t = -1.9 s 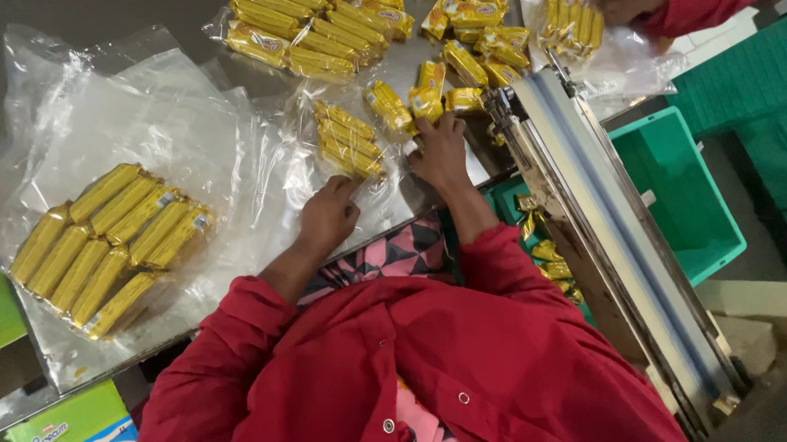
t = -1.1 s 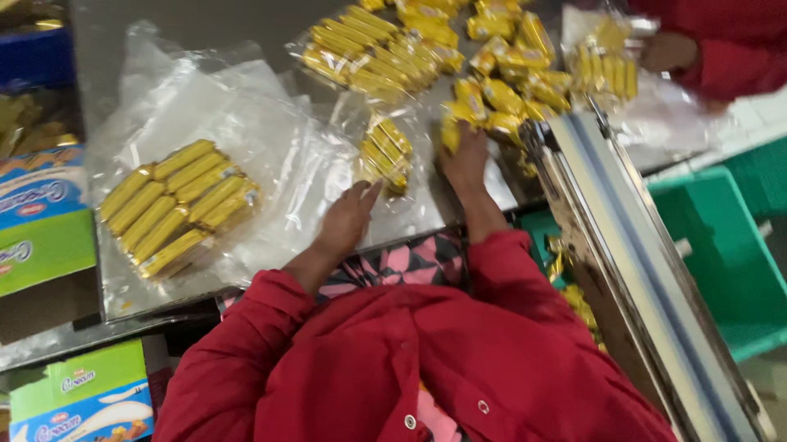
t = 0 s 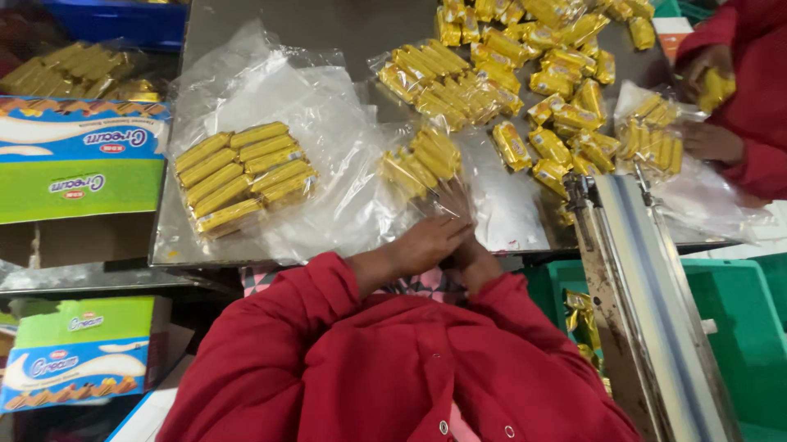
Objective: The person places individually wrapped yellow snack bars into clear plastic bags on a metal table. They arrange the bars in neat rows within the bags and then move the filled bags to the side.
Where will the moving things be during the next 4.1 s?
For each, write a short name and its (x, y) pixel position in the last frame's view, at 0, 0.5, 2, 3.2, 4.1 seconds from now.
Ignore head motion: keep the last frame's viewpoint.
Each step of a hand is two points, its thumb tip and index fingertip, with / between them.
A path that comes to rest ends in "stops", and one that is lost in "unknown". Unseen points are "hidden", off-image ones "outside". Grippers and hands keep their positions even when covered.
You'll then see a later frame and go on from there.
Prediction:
clear plastic bag: (424, 178) (421, 157) (422, 174) (422, 175) (470, 186)
bunch of yellow snack bars: (406, 174) (400, 160) stops
left hand: (449, 246)/(470, 227) (402, 213)/(418, 189) (397, 226)/(415, 200) (389, 235)/(411, 212) (439, 241)/(465, 225)
right hand: (434, 204)/(429, 199) (404, 288)/(396, 271) (384, 275)/(377, 265) (390, 274)/(378, 269) (457, 307)/(449, 283)

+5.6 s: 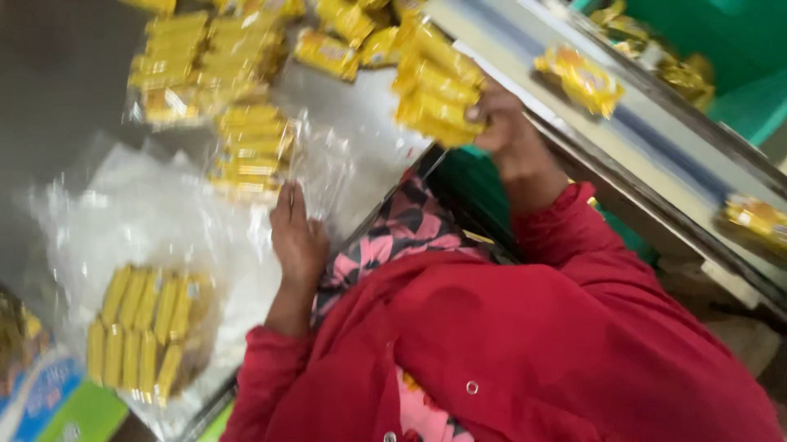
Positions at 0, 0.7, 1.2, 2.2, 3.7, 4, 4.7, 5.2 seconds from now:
clear plastic bag: (273, 157) (290, 148) (286, 155) (293, 154) (194, 103) stops
clear plastic bag: hidden hidden hidden hidden (305, 178) (317, 181) (260, 197) (328, 158)
bunch of yellow snack bars: (437, 86) (322, 141) (324, 149) (322, 138) hidden hidden hidden hidden
bunch of yellow snack bars: hidden (598, 107) (555, 51) (306, 181) hidden hidden hidden hidden
bunch of yellow snack bars: hidden hidden hidden hidden hidden hidden (327, 154) (363, 151)
left hand: (313, 222)/(298, 183) (337, 215)/(337, 198) (339, 219)/(335, 183) (347, 216)/(338, 191) (349, 206)/(344, 205) (350, 208)/(346, 206) (285, 197)/(285, 186) (341, 205)/(323, 172)
right hand: (474, 112)/(436, 59) (337, 162)/(350, 142) (513, 57)/(530, 8) (355, 196)/(347, 162) unknown

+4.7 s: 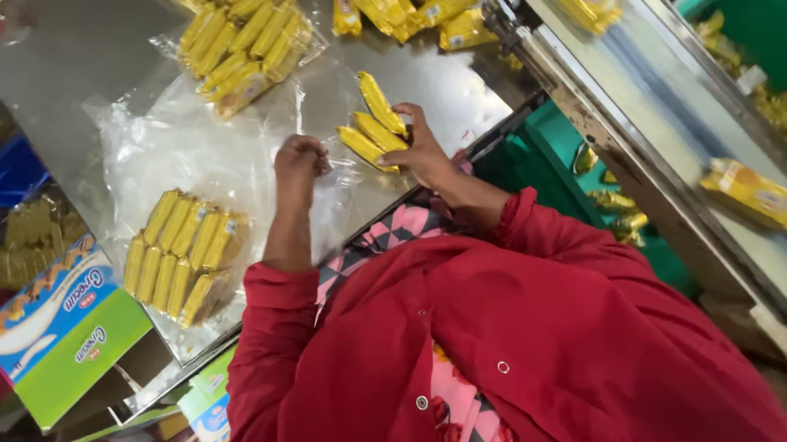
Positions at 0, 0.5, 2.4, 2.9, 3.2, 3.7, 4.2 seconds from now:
clear plastic bag: (301, 153) (377, 128) (411, 109) (397, 102) (393, 101) (403, 100) (405, 98)
bunch of yellow snack bars: (375, 125) (411, 130) (405, 83) stops
bunch of yellow snack bars: hidden hidden hidden (425, 145) (418, 139) (357, 103) (357, 103)
left hand: (325, 158)/(327, 148) (378, 177)/(368, 140) (402, 163)/(410, 149) (397, 164)/(400, 122) (411, 166)/(419, 134) (403, 163)/(407, 135) (400, 165)/(407, 135)
right hand: (385, 163)/(393, 113) (417, 151)/(413, 120) unknown

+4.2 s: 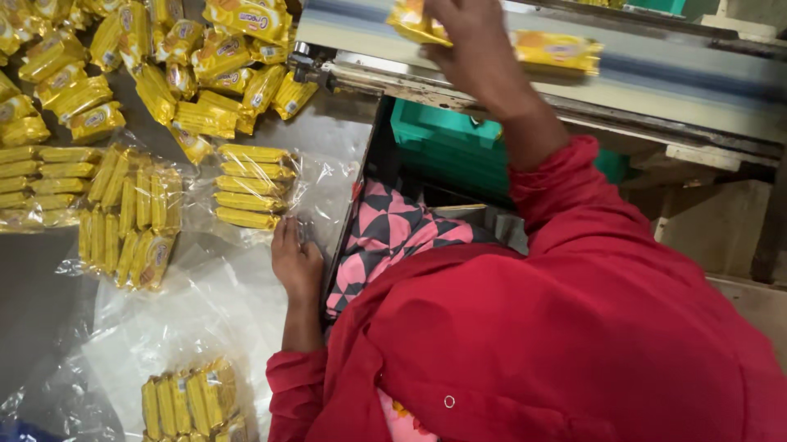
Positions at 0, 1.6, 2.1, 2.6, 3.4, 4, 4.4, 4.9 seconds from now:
clear plastic bag: (268, 190) (221, 204) (212, 219) (209, 226) (195, 251) (159, 326) (160, 309) (107, 225)
bunch of yellow snack bars: (421, 21) (271, 169) (272, 188) (272, 188) (272, 188) hidden hidden hidden
bunch of yellow snack bars: hidden hidden hidden (412, 49) (435, 50) (314, 211) (271, 222) hidden
left hand: (303, 245)/(292, 217) (311, 241)/(300, 218) (307, 248)/(292, 218) (307, 250)/(286, 221) (305, 245)/(277, 221) (309, 245)/(289, 217) (303, 248)/(277, 239) (308, 259)/(291, 252)
right hand: (425, 56)/(430, 13) (303, 190)/(308, 159) unknown

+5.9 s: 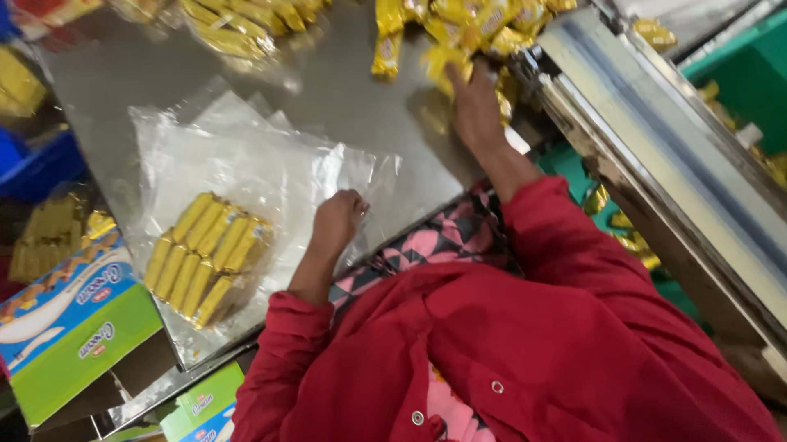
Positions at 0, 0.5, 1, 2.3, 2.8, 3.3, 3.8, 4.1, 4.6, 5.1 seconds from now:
clear plastic bag: (334, 184) (341, 179) (325, 182) (357, 153) (363, 129) (364, 122) (372, 126) (361, 121) (356, 126) (362, 133)
bunch of yellow snack bars: (445, 69) (426, 114) (404, 145) (370, 174) (377, 121) stops
bunch of yellow snack bars: hidden (503, 103) (503, 103) (503, 103) (503, 103) (432, 84) (488, 7) (432, 188) (383, 164) (333, 143)
left hand: (368, 206)/(359, 203) (372, 199)/(361, 200) (364, 200)/(361, 193) (365, 209)/(371, 186) (382, 196)/(384, 169) (387, 190)/(382, 183) (387, 195)/(387, 180) (377, 197)/(377, 163) (388, 195)/(398, 161) (375, 201)/(384, 166)
right hand: (454, 97)/(446, 70) (436, 146)/(431, 99) (409, 166)/(420, 115) (369, 197)/(379, 154) (435, 136)/(440, 129) (440, 106)/(448, 72) (466, 36)/outside (443, 189)/(424, 158) (395, 171)/(388, 164) (384, 188)/(386, 181)

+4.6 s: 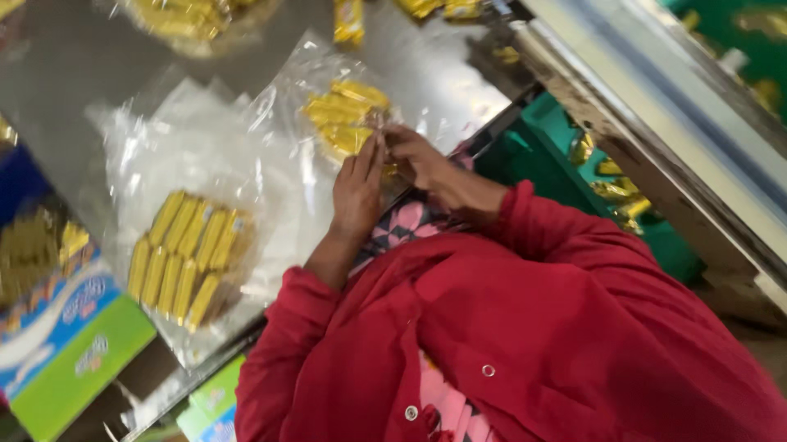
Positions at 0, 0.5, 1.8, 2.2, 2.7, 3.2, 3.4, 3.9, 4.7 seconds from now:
clear plastic bag: (330, 110) (338, 118) (347, 123) (340, 123) (344, 124) (344, 129) (356, 133) (334, 127) (355, 128)
bunch of yellow snack bars: (366, 145) (309, 133) stops
bunch of yellow snack bars: hidden hidden outside (425, 66) (434, 106) (553, 23) (517, 5) (418, 146) (380, 126)
bunch of yellow snack bars: hidden hidden hidden hidden hidden hidden hidden (622, 57) (667, 74)
left hand: (376, 179)/(380, 142) (363, 188)/(367, 150) (365, 187)/(370, 155) (363, 188)/(369, 156) (356, 186)/(361, 155) (358, 185)/(355, 155) (361, 186)/(354, 154) (379, 194)/(386, 153) (382, 199)/(383, 166)
right hand: (380, 150)/(372, 144) (372, 170)/(372, 162) (419, 17)/outside (440, 82)/(448, 57) (448, 135)/(441, 96) (555, 43)/(568, 18) (528, 22)/outside (415, 165)/(431, 136) (563, 59)/(595, 13)

